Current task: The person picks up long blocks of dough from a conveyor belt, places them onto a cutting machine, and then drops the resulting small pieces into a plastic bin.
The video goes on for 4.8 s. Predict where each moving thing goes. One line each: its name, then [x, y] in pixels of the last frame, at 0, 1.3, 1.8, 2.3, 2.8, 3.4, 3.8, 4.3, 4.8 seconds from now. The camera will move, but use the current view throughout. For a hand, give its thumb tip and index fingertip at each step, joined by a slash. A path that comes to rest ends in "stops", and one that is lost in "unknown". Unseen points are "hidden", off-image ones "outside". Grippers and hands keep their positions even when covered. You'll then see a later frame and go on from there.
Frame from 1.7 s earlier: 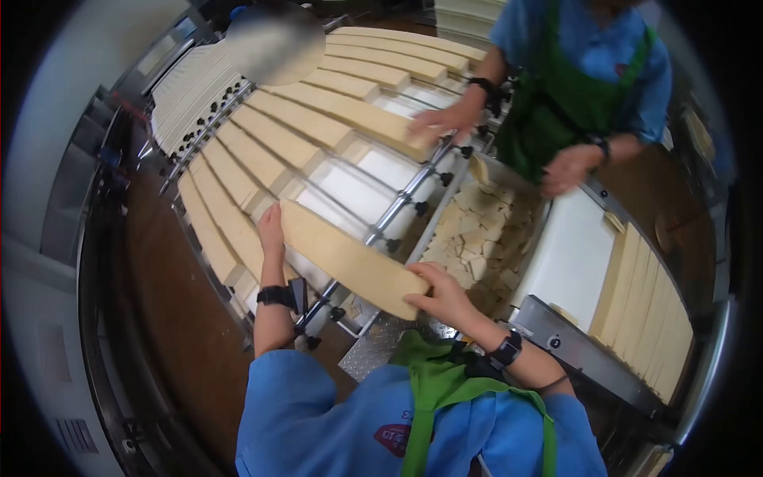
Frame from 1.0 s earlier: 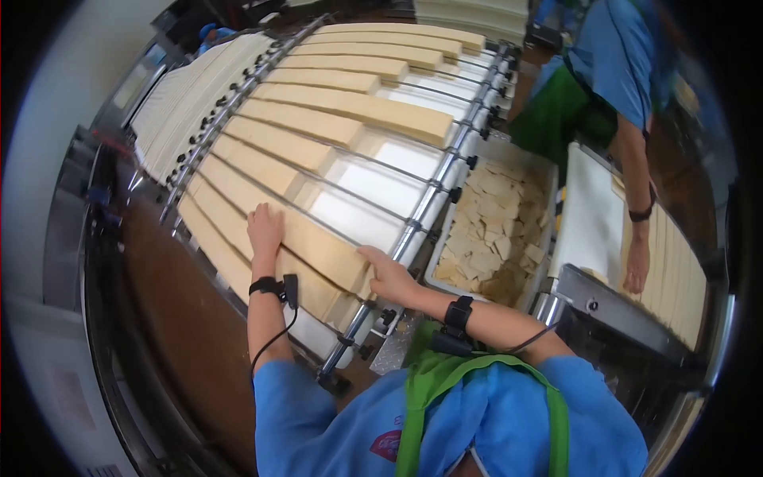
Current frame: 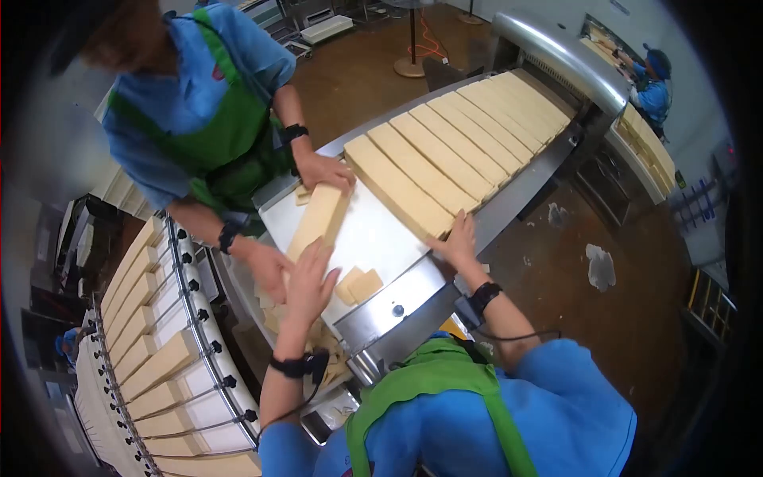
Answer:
long dough block: [397, 188] [288, 276] [233, 439] [222, 441] [207, 444] [194, 446] stops
long dough block: [420, 169] [420, 169] [420, 169] [420, 169] [420, 169] [386, 190] [393, 207] [308, 271] [222, 404]
small dough piece: hidden hidden [277, 420] [245, 443] [292, 322] hidden hidden hidden hidden
left hand: [337, 272]/[330, 249] [260, 283]/[250, 289] [194, 438]/[199, 436] [193, 439]/[183, 438] [242, 432]/[219, 418] [361, 186]/[353, 169] [355, 163]/[339, 146] [262, 281]/[248, 285] [188, 412]/[188, 413]
right hand: [430, 241]/[464, 212] [370, 258]/[355, 222] [247, 429]/[237, 417] [240, 432]/[224, 424] [294, 332]/[291, 311] [417, 238]/[437, 220] [414, 240]/[429, 216] [357, 273]/[354, 234] [228, 394]/[208, 376]

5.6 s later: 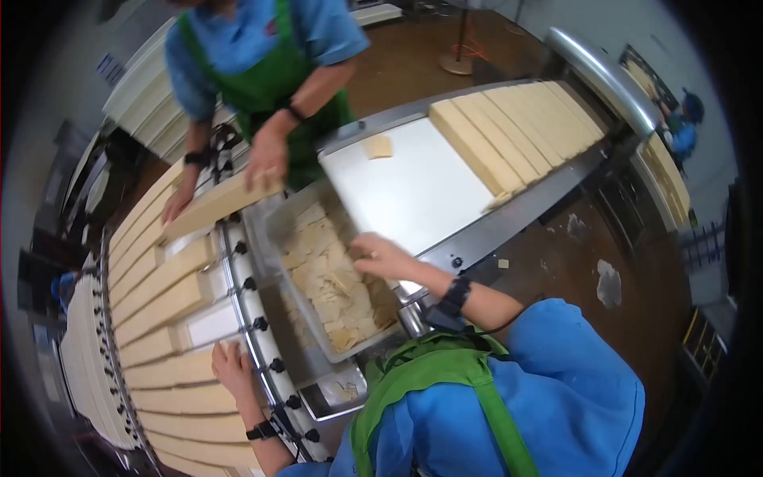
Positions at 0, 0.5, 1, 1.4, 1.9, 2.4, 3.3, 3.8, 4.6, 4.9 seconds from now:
long dough block: [475, 149] [472, 145] [469, 147] [418, 175] [286, 268] [221, 316] [178, 334] [186, 331] [182, 368] [182, 368]
long dough block: [509, 135] [509, 135] [509, 135] [509, 135] [509, 135] [509, 135] [509, 135] [481, 147] [478, 148] [467, 155]
small dough piece: hidden hidden hidden hidden hidden [236, 303] [390, 273] hidden hidden hidden
left hand: [244, 357]/[236, 344] [361, 210]/[352, 195] [442, 119]/[434, 107] [383, 171]/[363, 159] [204, 292]/[207, 289] [183, 331]/[176, 333] [230, 301]/[222, 302] [253, 273]/[246, 264] [453, 114]/[445, 103] [432, 129]/[419, 121]
right hand: [357, 264]/[355, 240] [495, 189]/[509, 179] [494, 189]/[506, 173] [479, 200]/[482, 170] [338, 253]/[335, 207] [239, 298]/[221, 277] [384, 264]/[381, 250] [518, 185]/[528, 176] [504, 184]/[519, 172] [502, 187]/[512, 170]

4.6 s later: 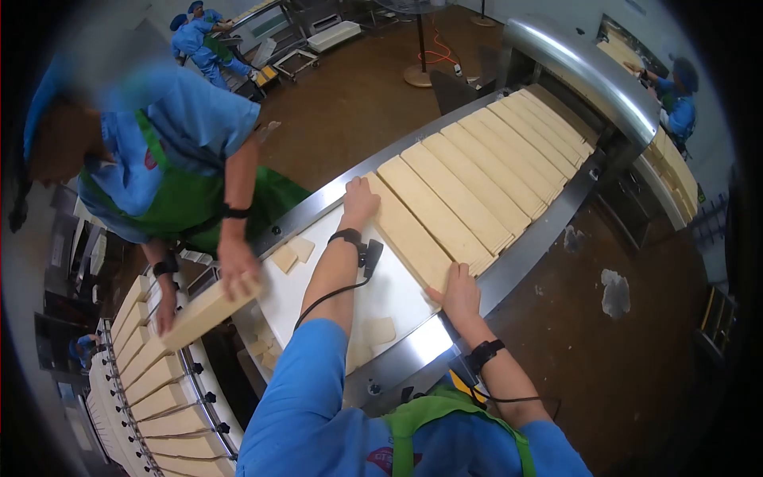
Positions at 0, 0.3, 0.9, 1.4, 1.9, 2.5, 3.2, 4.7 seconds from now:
long dough block: [409, 233] [389, 254] [243, 407] outside outside outside outside outside
left hand: [374, 195]/[365, 180] [344, 228]/[332, 216] [206, 419]/[202, 422] outside outside outside [238, 435]/[218, 427] [237, 438]/[217, 427]
right hand: [432, 291]/[454, 271] [426, 300]/[442, 273] [291, 401]/[264, 371] outside outside outside/[244, 476] [366, 385]/[359, 381] [365, 384]/[359, 383]

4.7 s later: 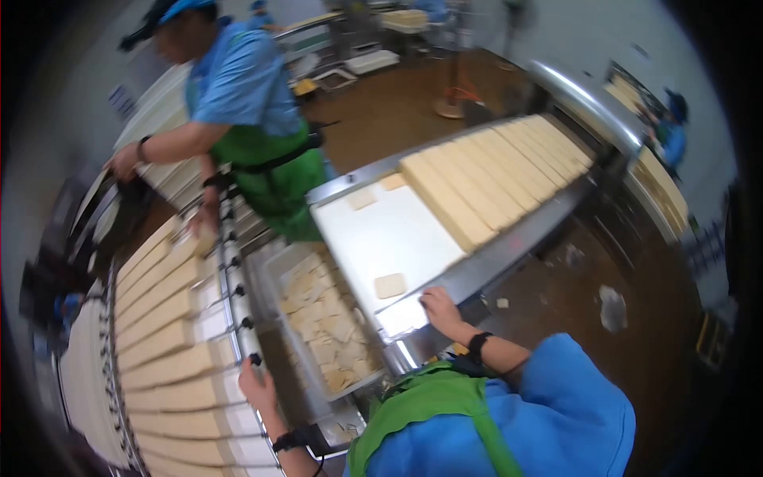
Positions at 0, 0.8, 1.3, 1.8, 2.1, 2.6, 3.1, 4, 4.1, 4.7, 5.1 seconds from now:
long dough block: [459, 191] [459, 191] [459, 191] [459, 191] [459, 191] [459, 191] [440, 207] [436, 196] [439, 197] [388, 233] [262, 364]
right hand: [427, 304]/[423, 301] [427, 306]/[420, 301] [428, 306]/[420, 302] [424, 306]/[419, 299] [422, 308]/[418, 303] [436, 296]/[432, 286] [474, 251]/[485, 236] [452, 248]/[470, 234] [451, 247]/[469, 233] [437, 261]/[437, 227] [340, 342]/[317, 312]

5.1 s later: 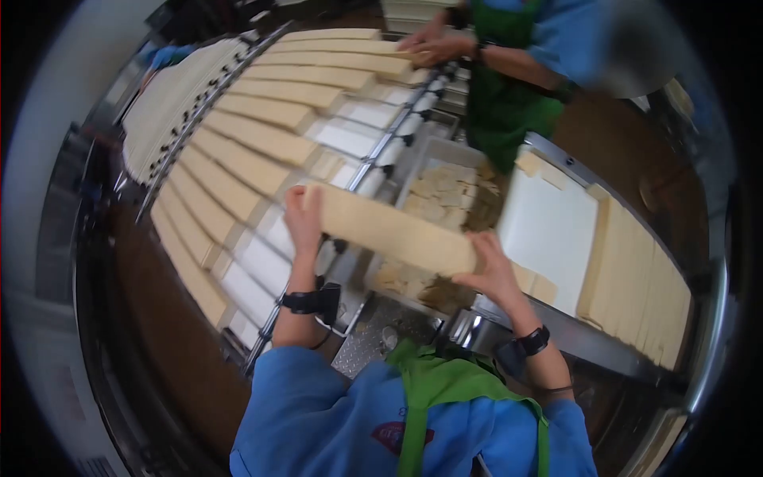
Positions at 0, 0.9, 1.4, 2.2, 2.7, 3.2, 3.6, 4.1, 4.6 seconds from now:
long dough block: [391, 230] [215, 296] [215, 296] [227, 289] [225, 290] [224, 290] [225, 286] [229, 290] [234, 287]
left hand: [314, 189]/[304, 190] [209, 277]/[198, 267] [270, 327]/[232, 308] [268, 324]/[234, 307] [266, 322]/[234, 307] [265, 320]/[233, 307] stops
right hand: [459, 277]/[471, 236] [265, 319]/[268, 303] [282, 319]/[267, 300] [461, 291]/[459, 283] stops

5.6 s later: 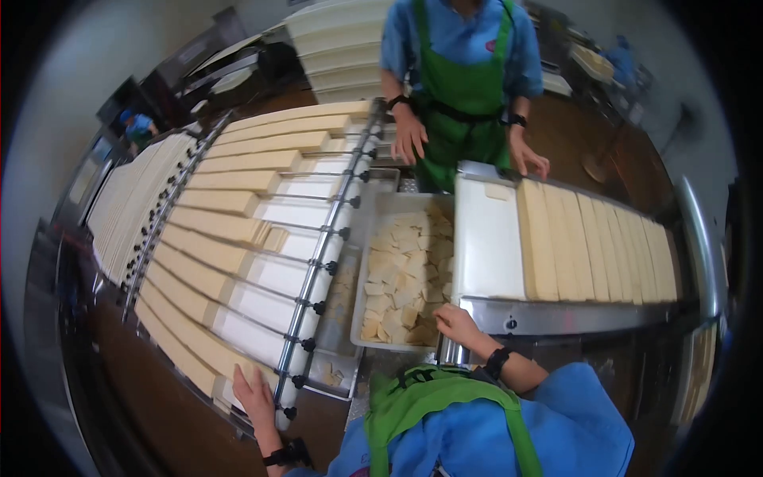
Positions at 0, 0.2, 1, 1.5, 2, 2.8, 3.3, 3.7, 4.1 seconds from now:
long dough block: [229, 360] [224, 357] [202, 336] hidden hidden [214, 357] stops
long dough block: [558, 242] [558, 242] [558, 242] [579, 244] [586, 229] [513, 233] [317, 317] [251, 346] [237, 331]
small dough piece: hidden hidden hidden hidden hidden hidden hidden [297, 370] [301, 348]
left hand: [265, 386]/[254, 368] [271, 382]/[273, 370] [277, 369]/[259, 356] [302, 349]/[287, 330] [525, 226]/[526, 206] [457, 214]/[447, 204] [231, 295]/[239, 293] [218, 311]/[209, 305] [285, 359]/[270, 334]
right hand: [439, 320]/[436, 315] [439, 320]/[436, 315] [571, 300]/[586, 294] [558, 296]/[571, 297] [545, 290]/[563, 286] [526, 292]/[546, 262] [389, 329]/[384, 299] [295, 358]/[283, 340] [306, 341]/[294, 317]

